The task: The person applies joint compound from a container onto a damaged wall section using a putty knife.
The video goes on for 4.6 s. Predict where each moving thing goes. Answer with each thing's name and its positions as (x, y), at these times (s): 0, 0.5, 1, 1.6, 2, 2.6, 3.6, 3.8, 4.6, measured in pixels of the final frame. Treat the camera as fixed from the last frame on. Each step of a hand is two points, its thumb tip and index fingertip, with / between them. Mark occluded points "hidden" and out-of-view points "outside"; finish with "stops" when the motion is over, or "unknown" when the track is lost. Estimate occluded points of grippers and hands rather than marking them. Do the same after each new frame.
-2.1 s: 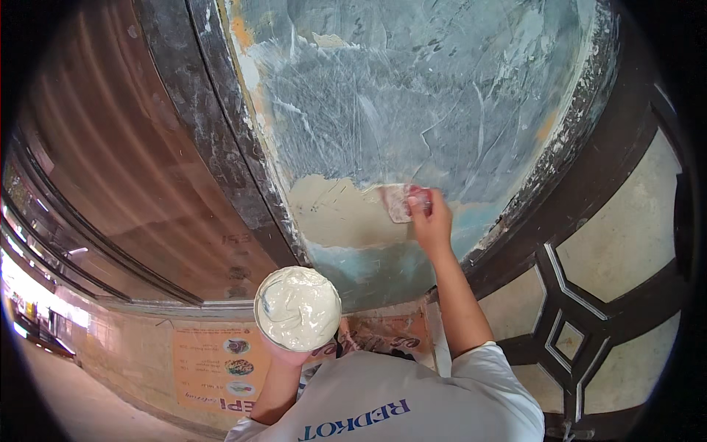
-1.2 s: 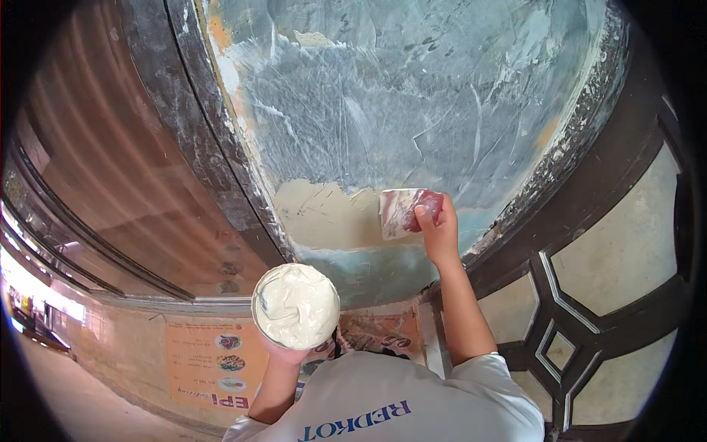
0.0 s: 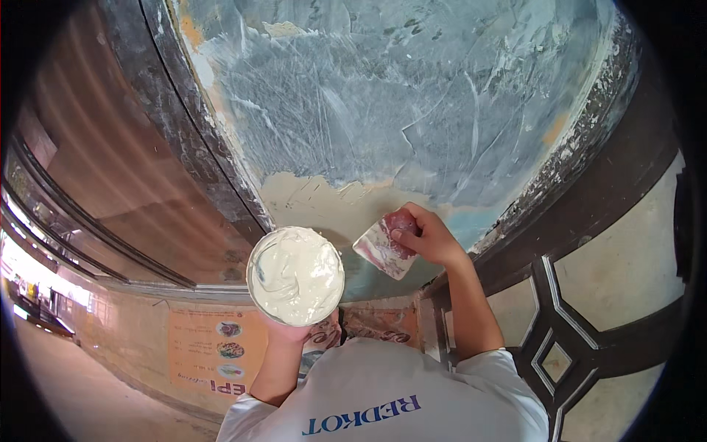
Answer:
round container of joint compound: (295, 276) (292, 289) (292, 292) (289, 296) (286, 297) (282, 299) (272, 303) (271, 304) (286, 304)
red putty knife: (387, 243) (400, 189) (365, 201) (372, 202) (353, 209) (352, 200) (355, 209) (399, 191) (370, 211)
left hand: (258, 276)/(283, 248) (253, 286)/(282, 258) (254, 290)/(282, 262) (251, 293)/(279, 267) (251, 293)/(279, 268) (246, 296)/(273, 270) (237, 298)/(265, 273) (239, 300)/(264, 273) (254, 301)/(278, 276)
right hand: (391, 236)/(392, 222) (402, 191)/(412, 188) (382, 202)/(389, 195) (390, 201)/(399, 195) (374, 206)/(380, 201) (371, 196)/(378, 190) (381, 200)/(391, 195) (402, 192)/(405, 191) (393, 202)/(398, 200)

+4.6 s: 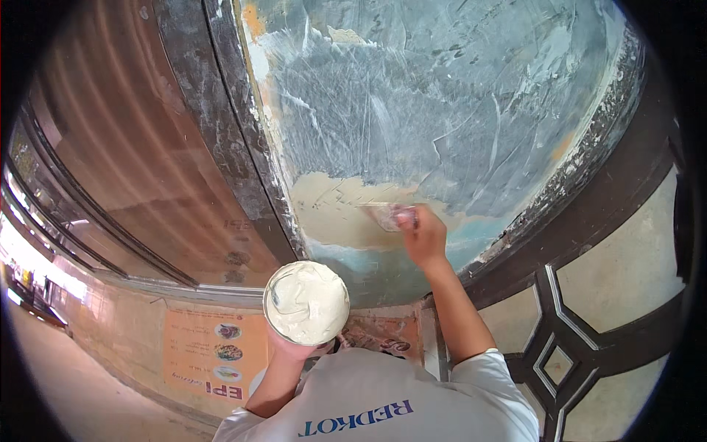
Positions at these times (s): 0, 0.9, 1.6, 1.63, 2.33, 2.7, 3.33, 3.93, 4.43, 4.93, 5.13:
round container of joint compound: (306, 303) (321, 306) (306, 312) (304, 313) (289, 311) (281, 307) (268, 302) (274, 299) (279, 297) (295, 300) (301, 301)
red putty knife: (390, 215) (419, 193) (377, 193) (366, 200) (363, 190) (354, 187) (325, 198) (328, 221) (354, 225) (375, 223) (448, 204)
left hand: (274, 299)/(298, 276) (284, 305)/(310, 279) (270, 315)/(295, 284) (269, 312)/(294, 283) (258, 300)/(282, 278) (250, 300)/(273, 277) (242, 307)/(264, 277) unknown
right hand: (413, 208)/(417, 206) (419, 199)/(422, 199) (379, 206)/(383, 203) (376, 208)/(379, 204) (370, 197)/(374, 196) (363, 194)/(366, 190) (343, 202)/(345, 197) (354, 216)/(359, 213) (374, 222)/(382, 221) (398, 220)/(403, 217) (459, 208)/(455, 207)

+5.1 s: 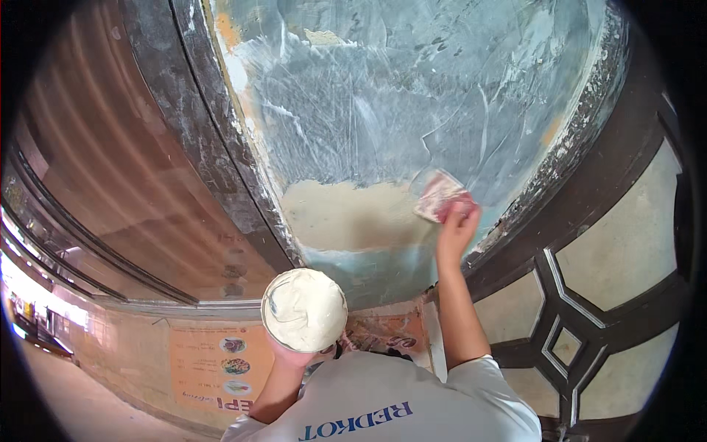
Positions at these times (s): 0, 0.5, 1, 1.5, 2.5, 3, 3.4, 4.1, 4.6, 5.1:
round container of joint compound: (304, 311) (322, 311) (343, 306) (350, 303) (350, 321) (335, 325) (328, 322) (331, 321) (338, 321) (351, 322)
red putty knife: (443, 199) (458, 207) (451, 217) (466, 217) (398, 220) (393, 205) (411, 195) (389, 236) (408, 232) (436, 215)
left hand: (276, 312)/(293, 285) (289, 309)/(313, 283) (329, 318)/(333, 285) (309, 307)/(337, 278) (317, 335)/(332, 298) (296, 331)/(317, 300) (292, 320)/(315, 293) (293, 320)/(319, 292) (300, 320)/(325, 293) unknown
right hand: (455, 203)/(451, 202) (464, 211)/(461, 213) (456, 220)/(457, 222) (472, 218)/(469, 217) (412, 231)/(409, 226) (406, 219)/(404, 214) (423, 208)/(421, 201) (409, 233)/(410, 229) (419, 231)/(421, 227) (439, 219)/(437, 217)

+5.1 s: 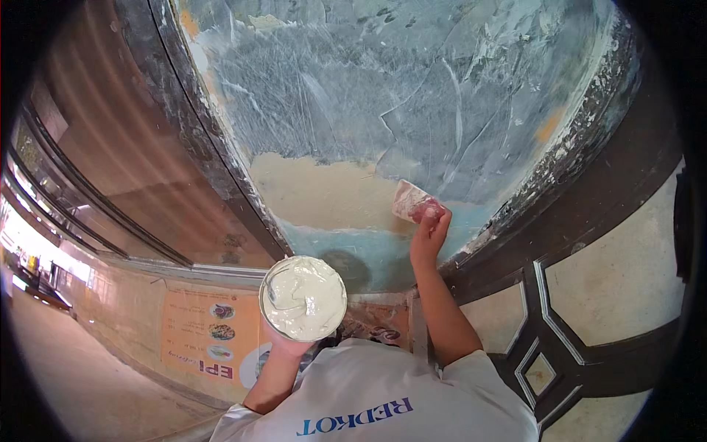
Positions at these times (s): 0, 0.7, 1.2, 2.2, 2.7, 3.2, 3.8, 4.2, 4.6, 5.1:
round container of joint compound: (305, 298) (322, 302) (331, 297) (312, 280) (282, 281) (273, 284) (264, 278) (249, 274) (258, 274) (250, 273)
red putty knife: (415, 204) (401, 219) (434, 213) (420, 210) (346, 241) (254, 219) (258, 217) (284, 241) (307, 240) (279, 171)
right hand: (417, 209)/(418, 207) (403, 222)/(403, 220) (441, 220)/(439, 216) (440, 192)/(433, 189) (341, 226)/(348, 212) (269, 217)/(261, 201) (263, 211)/(261, 194) (299, 253)/(296, 245) (328, 242)/(324, 232) (294, 171)/(302, 161)

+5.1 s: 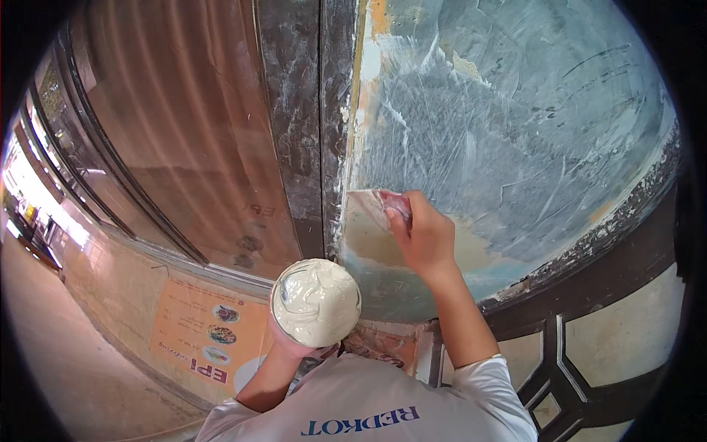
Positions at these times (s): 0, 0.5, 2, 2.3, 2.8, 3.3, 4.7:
round container of joint compound: (315, 303) (305, 299) (295, 298) stops
red putty knife: (379, 207) (373, 211) (412, 222) (402, 227) (437, 215) (385, 221) (394, 226)
left hand: (278, 288)/(311, 269) (267, 284)/(300, 265) (302, 313)/(292, 268) (308, 317)/(294, 270) (288, 309)/(295, 271) (300, 328)/(296, 275) (300, 332)/(296, 273)
right hand: (396, 212)/(405, 203) (393, 218)/(398, 209) (430, 221)/(440, 217) (423, 227)/(434, 222) (442, 219)/(446, 218) (411, 218)/(421, 215) (410, 228)/(421, 223)

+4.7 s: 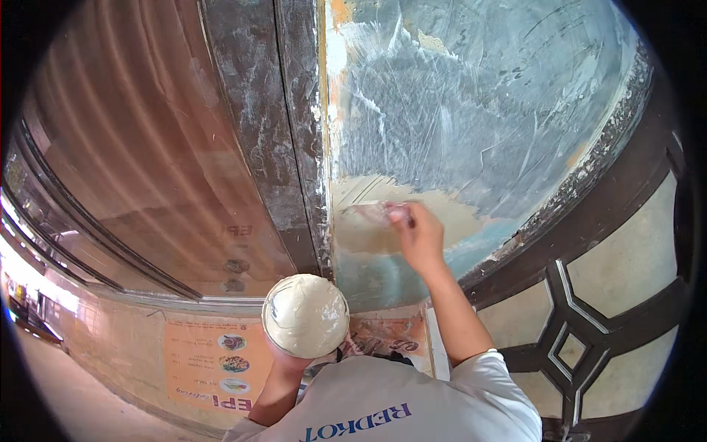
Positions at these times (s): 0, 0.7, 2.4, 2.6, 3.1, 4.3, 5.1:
round container of joint compound: (305, 316) (303, 317) (299, 319) (301, 318) (306, 316) (314, 320) (320, 322)
red putty knife: (380, 214) (416, 201) (396, 200) (385, 205) (416, 187) (357, 226) (416, 217)
left hand: (318, 344)/(296, 285) (321, 339)/(295, 287) (268, 332)/(297, 292) (277, 332)/(300, 292) (325, 329)/(299, 289) (323, 336)/(303, 290) (329, 331)/(313, 289)
right hand: (396, 213)/(405, 205) (422, 205)/(426, 202) (405, 208)/(408, 205) (398, 209)/(403, 206) (421, 193)/(426, 190) (378, 224)/(381, 215) (430, 222)/(430, 217)

